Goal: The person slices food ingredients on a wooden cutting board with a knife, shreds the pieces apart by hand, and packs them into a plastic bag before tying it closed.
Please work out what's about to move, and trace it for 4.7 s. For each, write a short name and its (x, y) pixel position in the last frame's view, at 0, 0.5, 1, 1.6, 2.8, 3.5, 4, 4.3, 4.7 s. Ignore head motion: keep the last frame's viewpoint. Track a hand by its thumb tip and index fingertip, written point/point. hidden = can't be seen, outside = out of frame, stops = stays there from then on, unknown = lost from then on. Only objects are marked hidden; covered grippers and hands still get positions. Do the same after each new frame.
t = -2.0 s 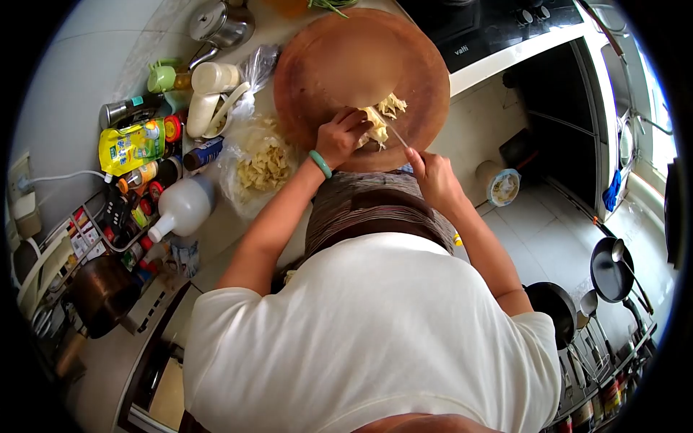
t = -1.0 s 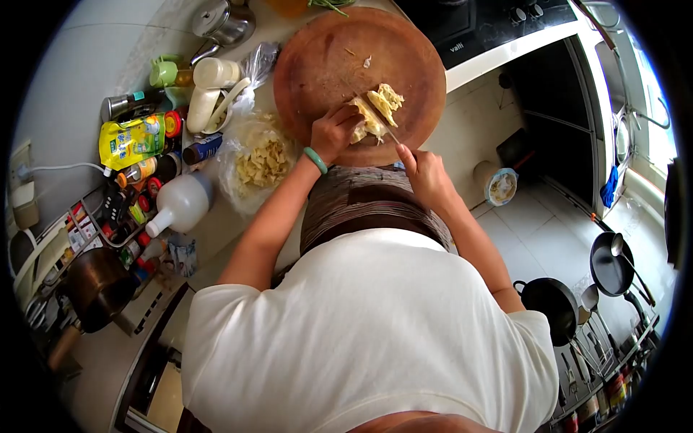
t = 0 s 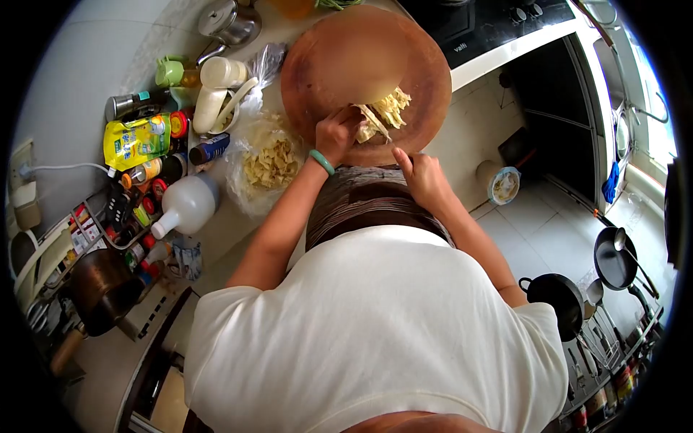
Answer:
steel cleaver with dark handle: (381, 131) (362, 111) (377, 133) (364, 123) (420, 66) (412, 47) (404, 54) (404, 48) (403, 54)
handful of pale yellow food pieces: (380, 116) (382, 110) (377, 118) (384, 115) (382, 105) (367, 113) (258, 179) hidden hidden
left hand: (360, 121)/(362, 117) (351, 124)/(360, 119) (350, 125)/(351, 117) (345, 133)/(353, 127) (397, 107)/(348, 93) (383, 97)/(383, 93) (253, 169)/(248, 176) (274, 145)/(263, 148) (302, 149)/(293, 148)
right hand: (396, 149)/(411, 170) (378, 138)/(393, 156) (388, 149)/(402, 169) (377, 135)/(386, 152) (441, 103)/(459, 114) (442, 83)/(446, 73) (424, 95)/(435, 80) (421, 91)/(434, 78) (398, 84)/(387, 69)

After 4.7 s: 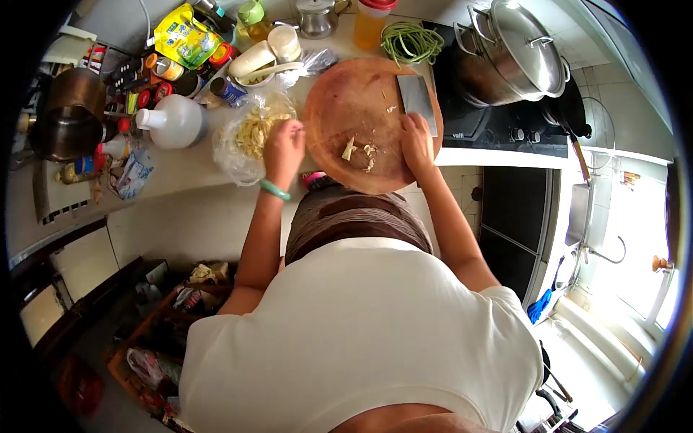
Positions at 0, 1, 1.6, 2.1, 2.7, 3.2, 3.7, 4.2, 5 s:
left hand: (304, 133)/(298, 127) (373, 155)/(372, 150) (266, 131)/(267, 125) (247, 140)/(241, 138) (232, 158)/(229, 157) (254, 111)/(244, 91) (259, 109)/(268, 111) (238, 108)/(255, 108) (282, 141)/(284, 133)
right hand: (401, 131)/(401, 116) (376, 154)/(376, 146) (280, 127)/(274, 123) (269, 116)/(264, 106) (266, 101)/(273, 99) (262, 110)/(269, 98) (283, 103)/(286, 81) (302, 97)/(282, 96) (288, 121)/(285, 108)

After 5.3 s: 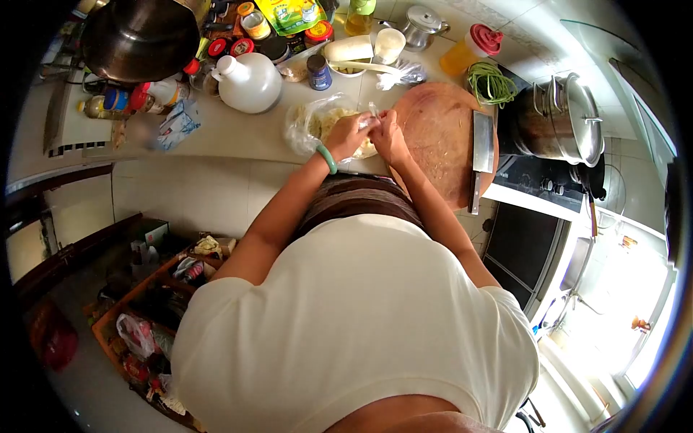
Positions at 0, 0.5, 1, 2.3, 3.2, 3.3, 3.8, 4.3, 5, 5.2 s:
left hand: (383, 134)/(376, 122) (365, 101)/(361, 118) (355, 122)/(373, 96) (354, 113)/(355, 105) (357, 116)/(351, 117) (352, 115)/(337, 107) (351, 121)/(348, 107) (353, 123)/(349, 119) (297, 145)/(299, 131) (299, 136)/(304, 132)
right hand: (370, 128)/(379, 113) (377, 112)/(369, 108) (373, 118)/(365, 119) (360, 112)/(359, 113) (351, 129)/(357, 107) (353, 125)/(360, 109) (355, 124)/(356, 117) (358, 125)/(358, 124) (361, 135)/(360, 131) (336, 133)/(339, 126)

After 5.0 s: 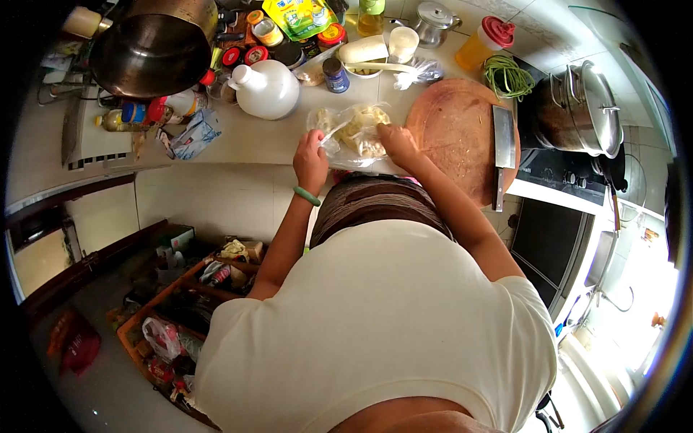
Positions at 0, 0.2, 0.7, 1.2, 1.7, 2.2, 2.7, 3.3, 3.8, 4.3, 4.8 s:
clear plastic bag of yellow food: (354, 133) (353, 135) (353, 136) (344, 130) (359, 157) (357, 143) (359, 140) (357, 138) (366, 136) (335, 127) (310, 127)
small knotted plastic bag with dark contents: (421, 74) (421, 74) (421, 74) (421, 74) (421, 74) (421, 74) (421, 74) (421, 74) (421, 74) (442, 60) (350, 121)
left hand: (318, 149)/(320, 136) (320, 140)/(325, 136) (300, 129)/(304, 124) (290, 118)/(297, 102) (358, 135)/(357, 104) (300, 132)/(305, 146) (313, 139)/(314, 139) (322, 127)/(325, 132) (361, 148)/(364, 128) (312, 135)/(318, 123) (291, 132)/(292, 123)
right hand: (382, 136)/(381, 132) (357, 136)/(359, 129) (400, 148)/(395, 131) (380, 106)/(376, 88) (337, 142)/(337, 131) (393, 110)/(403, 120) (410, 113)/(417, 125) (390, 112)/(390, 122) (398, 92)/(400, 73) (461, 57)/(462, 63) (349, 109)/(360, 101)

